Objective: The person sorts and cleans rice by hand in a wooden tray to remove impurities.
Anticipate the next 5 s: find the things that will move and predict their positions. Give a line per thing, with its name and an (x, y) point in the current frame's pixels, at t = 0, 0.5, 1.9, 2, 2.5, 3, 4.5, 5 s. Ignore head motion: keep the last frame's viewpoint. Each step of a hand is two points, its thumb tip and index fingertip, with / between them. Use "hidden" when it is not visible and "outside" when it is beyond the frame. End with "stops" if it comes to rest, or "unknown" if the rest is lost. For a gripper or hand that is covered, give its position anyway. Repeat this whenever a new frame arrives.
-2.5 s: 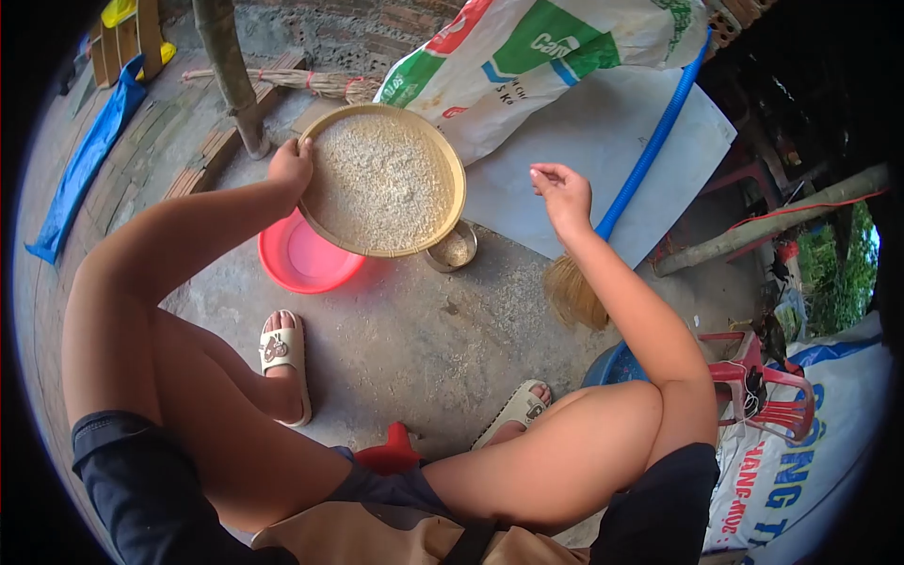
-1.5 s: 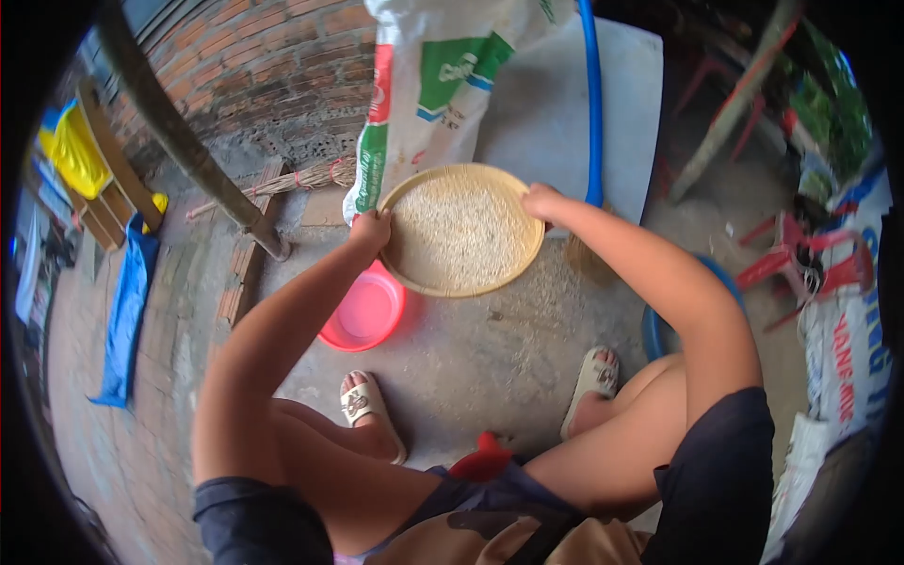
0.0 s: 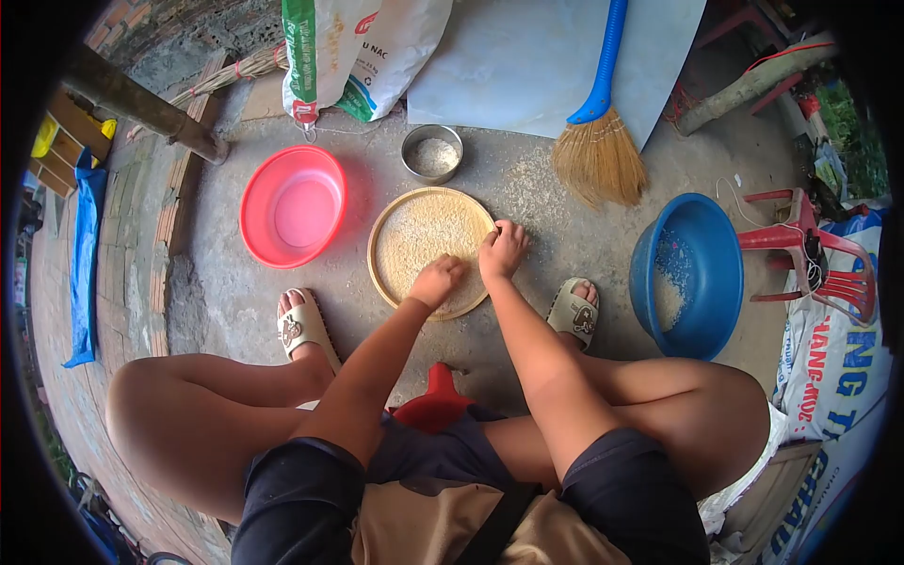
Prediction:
left hand: (456, 277)/(463, 265) (447, 223)/(446, 215) (446, 232)/(444, 228) (453, 226)/(451, 218) (451, 259)/(455, 250) (437, 215)/(435, 199) (362, 217)/(373, 212) (379, 219)/(389, 212)
right hand: (497, 231)/(500, 223) (463, 210)/(447, 213) (475, 224)/(460, 227) (472, 221)/(457, 223) (485, 223)/(470, 226) (458, 213)/(443, 212) (409, 251)/(405, 240) (406, 229)/(403, 219)

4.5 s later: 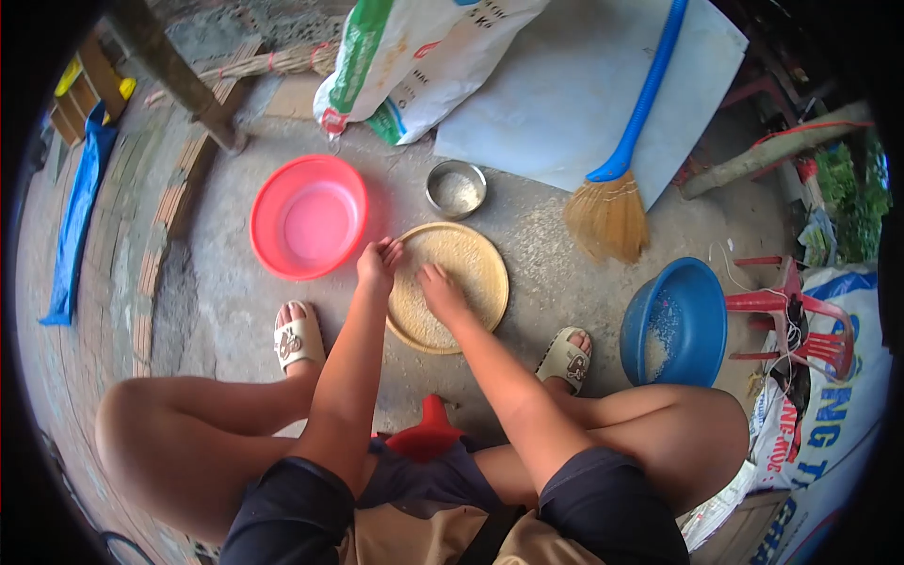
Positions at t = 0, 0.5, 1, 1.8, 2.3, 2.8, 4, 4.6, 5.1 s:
left hand: (377, 241)/(390, 237) (394, 246)/(405, 241) (401, 217)/(398, 217) (403, 246)/(416, 244) (424, 249)/(438, 247) (413, 243)/(428, 243) (449, 213)/(451, 179) (427, 294)/(426, 284) (439, 248)/(435, 239)
right hand: (421, 283)/(419, 271) (426, 263)/(423, 252) (455, 283)/(462, 269) (453, 266)/(457, 256) (429, 259)/(427, 255) (460, 287)/(463, 279) (441, 290)/(444, 268) (457, 268)/(456, 265) (460, 246)/(441, 250)

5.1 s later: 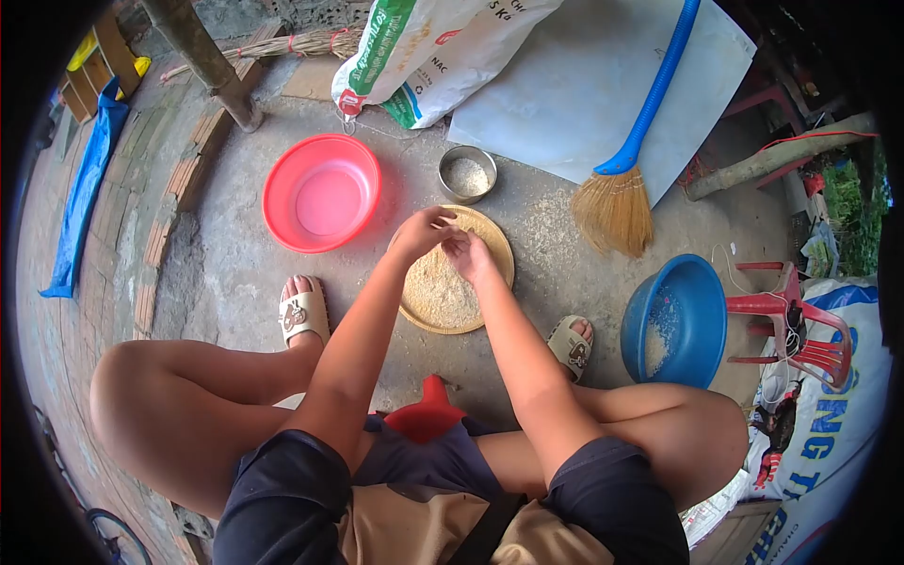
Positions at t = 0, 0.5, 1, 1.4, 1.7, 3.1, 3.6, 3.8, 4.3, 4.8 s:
left hand: (449, 227)/(446, 218) (438, 279)/(443, 269) (458, 235)/(453, 216) (465, 256)/(465, 253) (483, 230)/(484, 218) (472, 280)/(477, 277) (487, 288)/(496, 280) (484, 317)/(496, 307) (481, 261)/(483, 256) (458, 227)/(458, 221)
right hand: (469, 229)/(450, 231) (495, 241)/(480, 242) (500, 236)/(484, 230) (505, 239)/(489, 240) (503, 230)/(484, 229) (508, 242)/(489, 245) (512, 241)/(496, 242) (517, 245)/(499, 245) (506, 245)/(490, 247) (492, 229)/(477, 229)

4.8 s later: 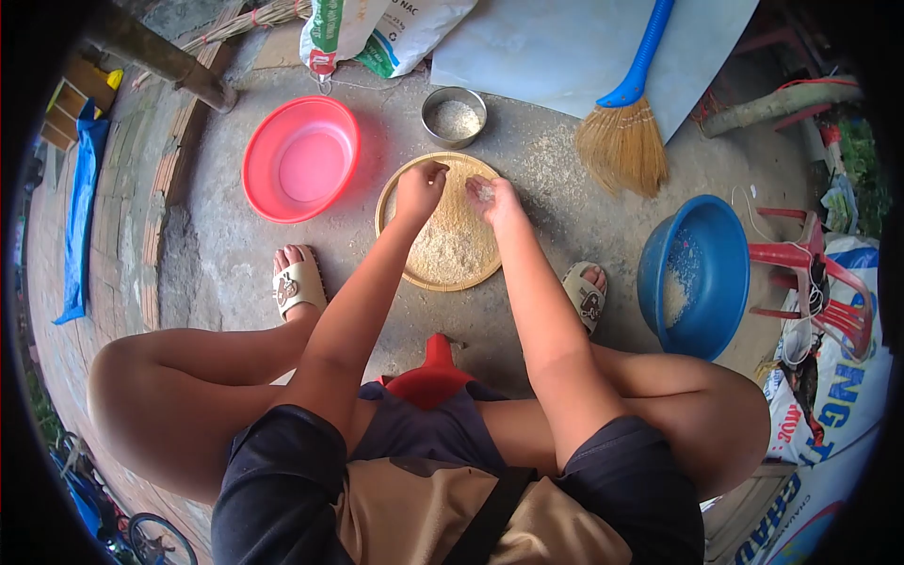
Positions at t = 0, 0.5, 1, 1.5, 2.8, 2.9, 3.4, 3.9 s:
left hand: (445, 175)/(446, 168) (409, 172)/(413, 172) (400, 183)/(411, 183) (384, 181)/(396, 177) (403, 185)/(414, 185) (402, 187)/(413, 188) (421, 189)/(434, 188) (422, 114)/(430, 113)
right hand: (488, 173)/(472, 174) (459, 180)/(467, 180) (434, 195)/(434, 193) (415, 243)/(413, 236) (447, 196)/(448, 177) (462, 207)/(464, 190) (427, 193)/(424, 188) (487, 217)/(490, 202)

